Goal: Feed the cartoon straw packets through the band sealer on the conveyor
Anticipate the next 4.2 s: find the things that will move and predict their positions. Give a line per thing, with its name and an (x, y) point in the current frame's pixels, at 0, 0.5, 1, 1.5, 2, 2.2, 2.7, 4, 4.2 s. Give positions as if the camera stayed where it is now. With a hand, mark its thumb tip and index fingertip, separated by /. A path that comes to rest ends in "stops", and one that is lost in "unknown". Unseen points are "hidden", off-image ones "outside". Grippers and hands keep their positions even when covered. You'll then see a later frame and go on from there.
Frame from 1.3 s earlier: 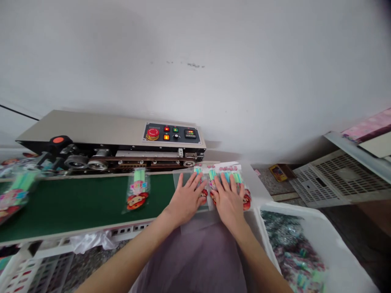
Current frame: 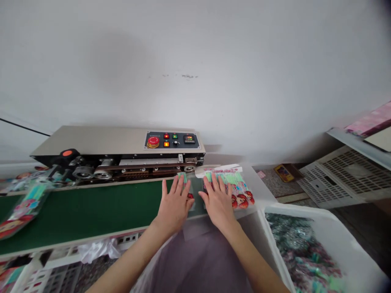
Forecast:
cartoon straw packet: (186, 191) (117, 203) (117, 203) hidden hidden hidden hidden hidden hidden
cartoon straw packet: hidden (202, 191) (149, 196) (149, 196) hidden hidden hidden hidden hidden
cartoon straw packet: hidden hidden (200, 191) (201, 191) (187, 193) (160, 194) (160, 194) hidden hidden
cartoon straw packet: hidden hidden hidden hidden (203, 192) (204, 191) (175, 190) hidden hidden
cartoon straw packet: hidden hidden hidden hidden hidden hidden hidden (194, 190) (172, 190)
left hand: (194, 197)/(192, 183) (209, 198)/(209, 183) (206, 196)/(205, 180) (212, 198)/(209, 182) (195, 194)/(191, 181) (211, 198)/(209, 182) (195, 194)/(193, 180) (199, 200)/(198, 185) (196, 194)/(193, 181)
right hand: (203, 190)/(205, 177) (220, 191)/(217, 179) (211, 196)/(208, 183) (218, 193)/(217, 181) (206, 193)/(204, 180) (213, 193)/(210, 181) (211, 187)/(211, 179) (210, 195)/(211, 181) (209, 191)/(211, 178)

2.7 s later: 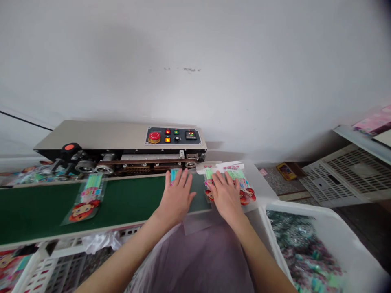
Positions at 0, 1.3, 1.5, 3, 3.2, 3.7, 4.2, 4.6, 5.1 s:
cartoon straw packet: hidden (195, 187) (174, 186) hidden hidden hidden hidden hidden hidden
cartoon straw packet: hidden (209, 187) (208, 188) (38, 203) (38, 203) hidden hidden hidden hidden
cartoon straw packet: hidden (217, 183) (214, 184) (155, 191) (155, 191) (155, 191) hidden hidden hidden
cartoon straw packet: hidden hidden hidden (206, 189) (199, 189) (140, 196) hidden hidden hidden
cartoon straw packet: hidden hidden hidden (220, 185) (213, 186) (195, 189) (150, 207) hidden hidden
left hand: (196, 190)/(194, 177) (200, 197)/(200, 181) (197, 190)/(194, 177) (217, 198)/(215, 182) (205, 196)/(205, 181) (163, 236)/(169, 214) outside outside outside/(315, 278)
right hand: (212, 184)/(212, 176) (211, 192)/(212, 178) (211, 188)/(212, 175) (220, 188)/(220, 177) (212, 192)/(211, 179) (190, 191)/(192, 178) (264, 248)/(252, 229) outside outside/(316, 290)

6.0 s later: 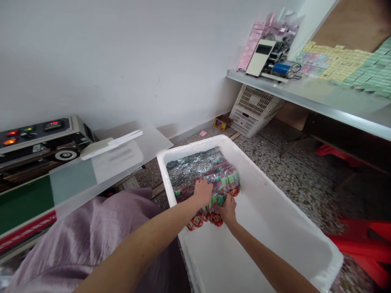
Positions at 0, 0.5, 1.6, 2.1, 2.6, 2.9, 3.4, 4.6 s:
bunch of cartoon straw packets: (216, 203) (213, 208) (216, 206) (216, 201) (216, 200) (218, 202) (214, 193) (37, 185)
left hand: (212, 194)/(211, 188) (213, 196)/(210, 189) (214, 201)/(213, 193) (213, 199)/(215, 191) (212, 195)/(217, 186) (213, 191)/(220, 184) (211, 179)/(222, 165) (28, 192)/(47, 178)

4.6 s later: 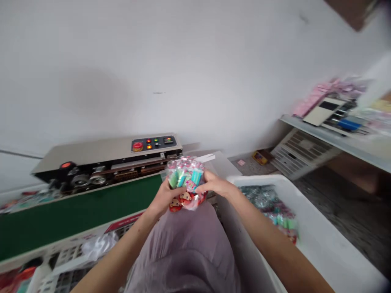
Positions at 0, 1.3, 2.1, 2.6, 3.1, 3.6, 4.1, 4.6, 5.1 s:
bunch of cartoon straw packets: (186, 184) (186, 174) (206, 174) (207, 176) (209, 179) (207, 180) (203, 177) (205, 175) (197, 174)
cartoon straw packet: hidden hidden hidden (202, 163) (201, 162) (192, 153) (180, 178) stops
left hand: (189, 189)/(184, 179) (189, 172)/(182, 160) (205, 170)/(193, 159) (199, 155)/(199, 160) (198, 154)/(197, 158) (188, 144)/(189, 150) (183, 158)/(182, 165) (181, 179)/(183, 170) (186, 185)/(186, 173)
right hand: (193, 190)/(188, 169) (188, 174)/(191, 159) (206, 169)/(206, 160) (206, 168)/(206, 159) (207, 165)/(210, 154) (208, 165)/(211, 157) (199, 156)/(197, 156) (184, 160)/(182, 164) (199, 171)/(197, 168)

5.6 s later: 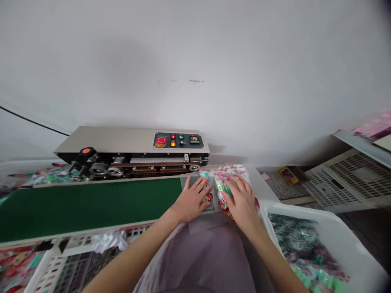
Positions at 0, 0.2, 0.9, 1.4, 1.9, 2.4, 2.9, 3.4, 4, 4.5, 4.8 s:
bunch of cartoon straw packets: (235, 194) (234, 193) (237, 188) (244, 191) (244, 191) (236, 191) (243, 190) (236, 189) stops
cartoon straw packet: (206, 190) (202, 190) (129, 195) (129, 195) hidden hidden hidden hidden hidden hidden hidden
cartoon straw packet: hidden hidden (229, 204) (231, 208) (209, 188) (208, 190) (199, 190) (143, 195) (143, 195) hidden hidden
left hand: (211, 204)/(213, 186) (208, 200)/(207, 184) (223, 198)/(225, 208) (223, 190)/(221, 193) (203, 183)/(204, 173) (215, 198)/(213, 182) (202, 197)/(203, 183) (206, 190)/(206, 180) (212, 183)/(206, 171) (203, 182)/(208, 170) (209, 193)/(213, 181)
right hand: (226, 191)/(224, 182) (229, 193)/(230, 181) (235, 198)/(237, 194) (230, 196)/(235, 188) (217, 177)/(214, 165) (225, 197)/(227, 182) (213, 186)/(221, 172) (219, 191)/(219, 179) (226, 193)/(227, 181) stops

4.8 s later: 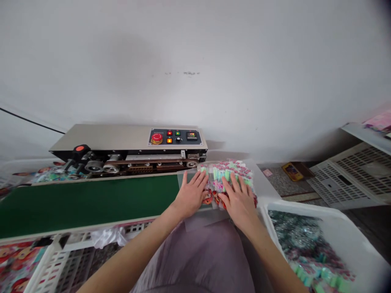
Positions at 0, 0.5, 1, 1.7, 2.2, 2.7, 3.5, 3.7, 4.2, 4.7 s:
cartoon straw packet: (205, 187) (205, 187) (204, 188) (181, 187) (116, 194) (116, 194) hidden hidden hidden hidden
cartoon straw packet: hidden hidden hidden hidden (207, 188) (199, 187) (111, 194) (111, 194) hidden hidden
cartoon straw packet: hidden hidden hidden hidden hidden hidden (200, 186) (183, 186) (120, 193) (120, 193)
left hand: (206, 189)/(210, 177) (206, 190)/(208, 178) (209, 190)/(210, 177) (184, 189)/(187, 176) (206, 194)/(206, 180) (203, 195)/(203, 180) (202, 194)/(202, 180) (194, 190)/(193, 178) (206, 180)/(208, 172) (198, 179)/(201, 179)
right hand: (221, 192)/(222, 178) (220, 190)/(221, 178) (220, 190)/(221, 177) (206, 190)/(204, 176) (214, 183)/(210, 171) (215, 189)/(213, 176) (214, 189)/(214, 176) (211, 187)/(211, 173) (223, 189)/(222, 175) (214, 190)/(214, 176)

